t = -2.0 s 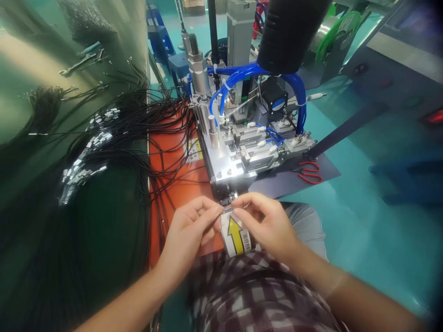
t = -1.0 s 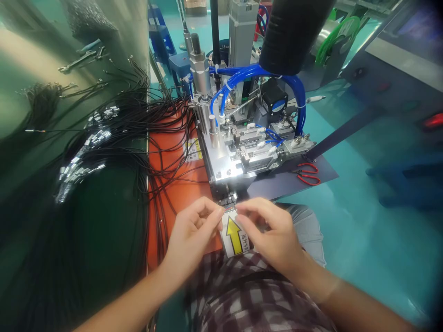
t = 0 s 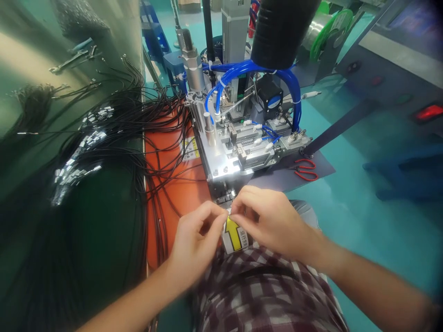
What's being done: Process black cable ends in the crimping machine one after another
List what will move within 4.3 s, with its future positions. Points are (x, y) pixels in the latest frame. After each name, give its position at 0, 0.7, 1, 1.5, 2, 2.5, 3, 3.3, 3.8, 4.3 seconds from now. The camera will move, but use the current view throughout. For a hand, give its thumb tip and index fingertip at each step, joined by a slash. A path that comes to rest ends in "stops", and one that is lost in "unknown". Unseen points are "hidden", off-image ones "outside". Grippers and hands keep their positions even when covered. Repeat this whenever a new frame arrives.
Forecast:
black cable with stripped end: (227, 215) (228, 215) (219, 212) (221, 209) (223, 210) (222, 209) (221, 210) (220, 210) (216, 207) (214, 203)
left hand: (225, 217)/(226, 226) (224, 222)/(228, 228) (219, 212)/(220, 221) (216, 216)/(222, 219) (217, 217)/(224, 220) (220, 208)/(220, 215) (222, 210)/(222, 209) (220, 207)/(221, 210) (217, 205)/(214, 209) (212, 201)/(210, 203)
right hand: (236, 213)/(237, 217) (239, 212)/(238, 217) (231, 213)/(234, 220) (227, 208)/(231, 210) (233, 208)/(234, 214) (225, 210)/(228, 215) (222, 213)/(228, 219) (224, 215)/(227, 220) (220, 210)/(221, 213) (223, 207)/(221, 210)

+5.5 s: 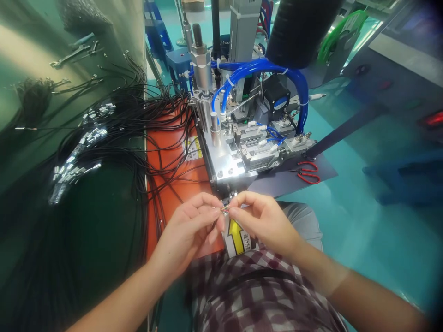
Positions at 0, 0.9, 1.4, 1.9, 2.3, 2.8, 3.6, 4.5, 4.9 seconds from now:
left hand: (223, 208)/(220, 210) (220, 210)/(216, 216) (228, 214)/(228, 219) (226, 212)/(224, 215) (223, 207)/(219, 212) (220, 207)/(219, 205) (221, 220)/(224, 208) (224, 221)/(225, 210) (221, 212)/(224, 216)
right hand: (227, 211)/(230, 215) (224, 217)/(224, 224) (234, 211)/(235, 220) (233, 209)/(232, 215) (226, 211)/(224, 216) (224, 208)/(225, 213) (233, 211)/(235, 217) (235, 209)/(236, 215) (231, 206)/(229, 209)

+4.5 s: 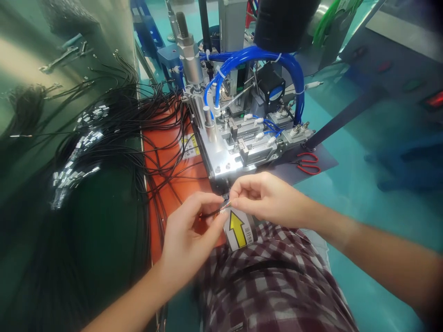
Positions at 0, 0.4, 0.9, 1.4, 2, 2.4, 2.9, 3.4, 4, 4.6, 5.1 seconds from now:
black cable with stripped end: (221, 208) (222, 205) (219, 201) (222, 207) (211, 200) (188, 220) (187, 217) (200, 214) (221, 203) (226, 206) (224, 206)
left hand: (223, 215)/(223, 204) (219, 207)/(223, 210) (218, 203)/(220, 208) (224, 207)/(222, 209) (212, 201)/(208, 204) (194, 222)/(196, 221) (190, 221)/(195, 220) (204, 218)/(204, 225) (223, 207)/(224, 211) (229, 212)/(227, 215) (229, 210)/(228, 211)
right hand: (234, 203)/(234, 209) (229, 200)/(228, 204) (227, 201)/(226, 205) (231, 204)/(228, 208) (216, 199)/(219, 205) (194, 205)/(196, 217) (200, 205)/(191, 209) (217, 213)/(206, 208) (236, 206)/(226, 192) (238, 200)/(231, 204) (232, 201)/(233, 206)

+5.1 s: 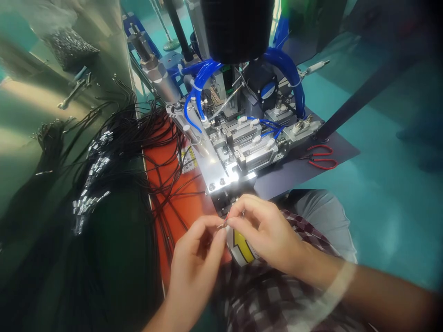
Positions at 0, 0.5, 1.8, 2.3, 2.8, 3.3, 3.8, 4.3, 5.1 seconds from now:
black cable with stripped end: (223, 226) (223, 219) (214, 229) (213, 228) (214, 229) (217, 228) (216, 227) (212, 231) (220, 238)
left hand: (228, 230)/(229, 231) (221, 221)/(223, 229) (215, 231)/(214, 231) (211, 229)/(211, 233) (214, 228)/(213, 233) (216, 230)/(215, 230) (216, 228)/(216, 232) (213, 228)/(210, 231) (222, 244)/(223, 247)
right hand: (232, 218)/(233, 225) (234, 214)/(231, 217) (223, 226)/(225, 229) (217, 225)/(218, 228) (227, 226)/(221, 231) (223, 227)/(225, 234) (223, 227)/(221, 228) (215, 226)/(220, 238) (227, 228)/(231, 235)

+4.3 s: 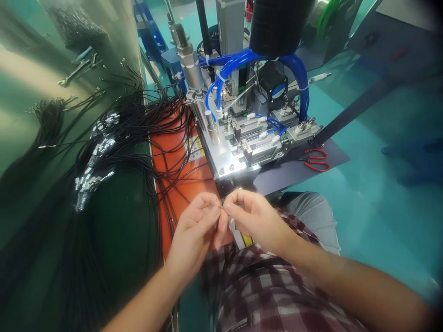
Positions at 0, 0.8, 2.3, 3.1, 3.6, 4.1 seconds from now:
black cable with stripped end: (221, 208) (227, 216) (226, 213) (227, 213) (225, 211) (224, 210)
left hand: (222, 205)/(219, 208) (229, 221)/(229, 224) (228, 212)/(226, 214) (229, 214)/(228, 218) (225, 210)/(224, 216) (225, 209)/(224, 215)
right hand: (223, 204)/(228, 214) (234, 207)/(237, 214) (228, 215)/(231, 225) (236, 213)/(235, 218) (233, 212)/(233, 216) (232, 208)/(231, 212)

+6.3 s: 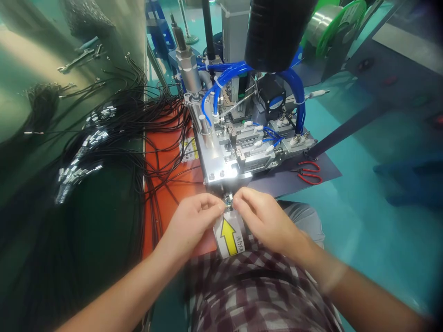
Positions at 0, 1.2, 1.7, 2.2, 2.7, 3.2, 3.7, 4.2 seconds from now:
black cable with stripped end: (226, 204) (230, 200) (230, 197) stops
left hand: (230, 205)/(226, 213) (220, 209)/(229, 203) (219, 205)/(230, 198) (217, 207)/(229, 197) (218, 206)/(229, 196) (217, 210)/(230, 197) (215, 214)/(230, 196) (218, 216)/(230, 196)
right hand: (235, 199)/(241, 213) (236, 196)/(241, 205) (235, 191)/(238, 199) (235, 190)/(238, 200) (236, 190)/(239, 200) (236, 190)/(239, 200) (235, 194)/(238, 200) (236, 195)/(239, 200)

